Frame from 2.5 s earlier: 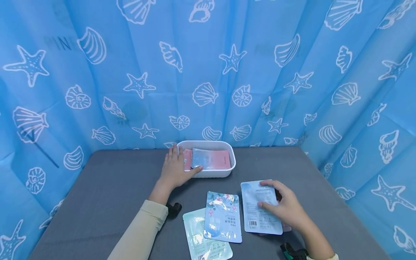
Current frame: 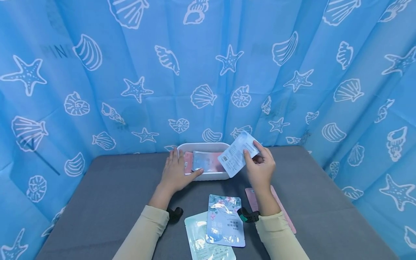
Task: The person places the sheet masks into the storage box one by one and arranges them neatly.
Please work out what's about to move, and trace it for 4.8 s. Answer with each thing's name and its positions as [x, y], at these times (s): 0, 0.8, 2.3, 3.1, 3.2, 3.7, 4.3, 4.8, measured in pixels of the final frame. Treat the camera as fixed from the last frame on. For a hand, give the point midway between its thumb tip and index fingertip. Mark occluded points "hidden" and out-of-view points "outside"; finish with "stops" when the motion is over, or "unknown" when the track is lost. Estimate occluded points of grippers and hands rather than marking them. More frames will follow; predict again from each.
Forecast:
light blue sheet mask packet: [239, 154] [242, 154] [213, 161] stops
right hand: [254, 146] [256, 149] [236, 164] [245, 165] [248, 166] [263, 177] [272, 181] [275, 186]

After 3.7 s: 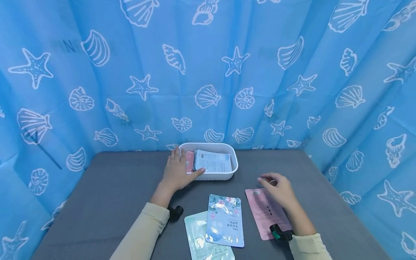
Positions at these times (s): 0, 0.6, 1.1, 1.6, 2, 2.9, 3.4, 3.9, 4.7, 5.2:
pink sheet mask packet: [267, 212] [267, 212] [267, 212] [267, 212] [267, 213] [267, 213] [267, 211] [266, 209] [262, 206] [253, 189]
right hand: [264, 178] [273, 183] [276, 188] [275, 191] [273, 196] [271, 200] [269, 196] [268, 191] [266, 188] [260, 176]

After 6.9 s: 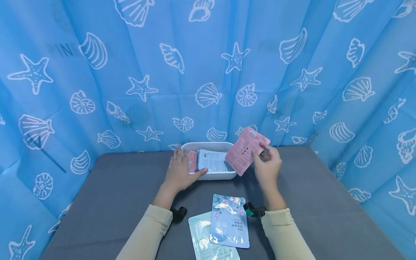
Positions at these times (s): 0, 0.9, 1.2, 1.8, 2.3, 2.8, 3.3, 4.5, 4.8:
pink sheet mask packet: [246, 151] [241, 155] [237, 155] [222, 159] [219, 158] stops
right hand: [261, 146] [254, 158] [259, 153] [246, 161] [241, 161] [239, 158] [238, 160] [252, 192] [252, 206]

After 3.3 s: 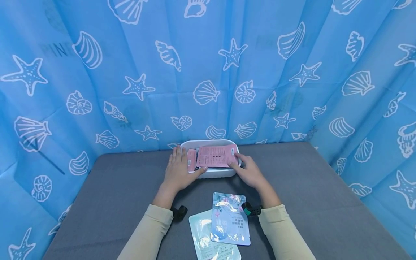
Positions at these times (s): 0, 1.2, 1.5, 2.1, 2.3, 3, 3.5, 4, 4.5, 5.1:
pink sheet mask packet: [217, 156] [209, 163] stops
right hand: [237, 158] [252, 190] [252, 203] [247, 207] [245, 206] [243, 211] [237, 212] [236, 215] [235, 212] [233, 211]

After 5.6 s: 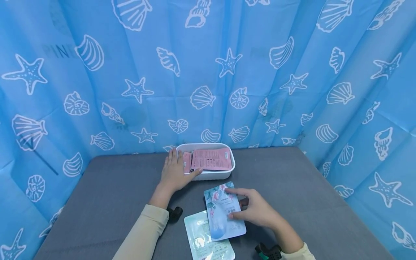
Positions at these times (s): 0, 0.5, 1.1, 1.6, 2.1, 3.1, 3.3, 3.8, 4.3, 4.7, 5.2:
blue floral sheet mask packet: [224, 211] [232, 193] [232, 172] [232, 158] [229, 154] [214, 157] [210, 160] stops
right hand: [230, 202] [238, 186] [240, 165] [242, 152] [241, 147] [228, 157] [227, 160] [226, 161] [223, 165] [226, 173] [217, 200]

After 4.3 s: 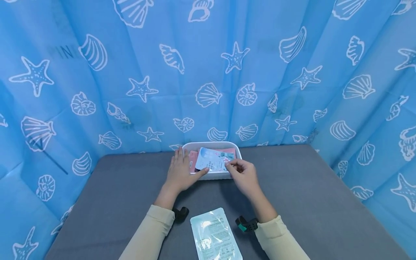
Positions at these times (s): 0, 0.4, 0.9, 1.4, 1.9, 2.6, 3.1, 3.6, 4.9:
mint green sheet mask packet: [216, 237] [216, 237] [216, 237] [216, 237] [216, 237] [216, 238] [216, 239] [218, 234] [223, 216]
right hand: [230, 165] [232, 174] [223, 202] [222, 220] [221, 224] [221, 224] [223, 223] [222, 212] [225, 203]

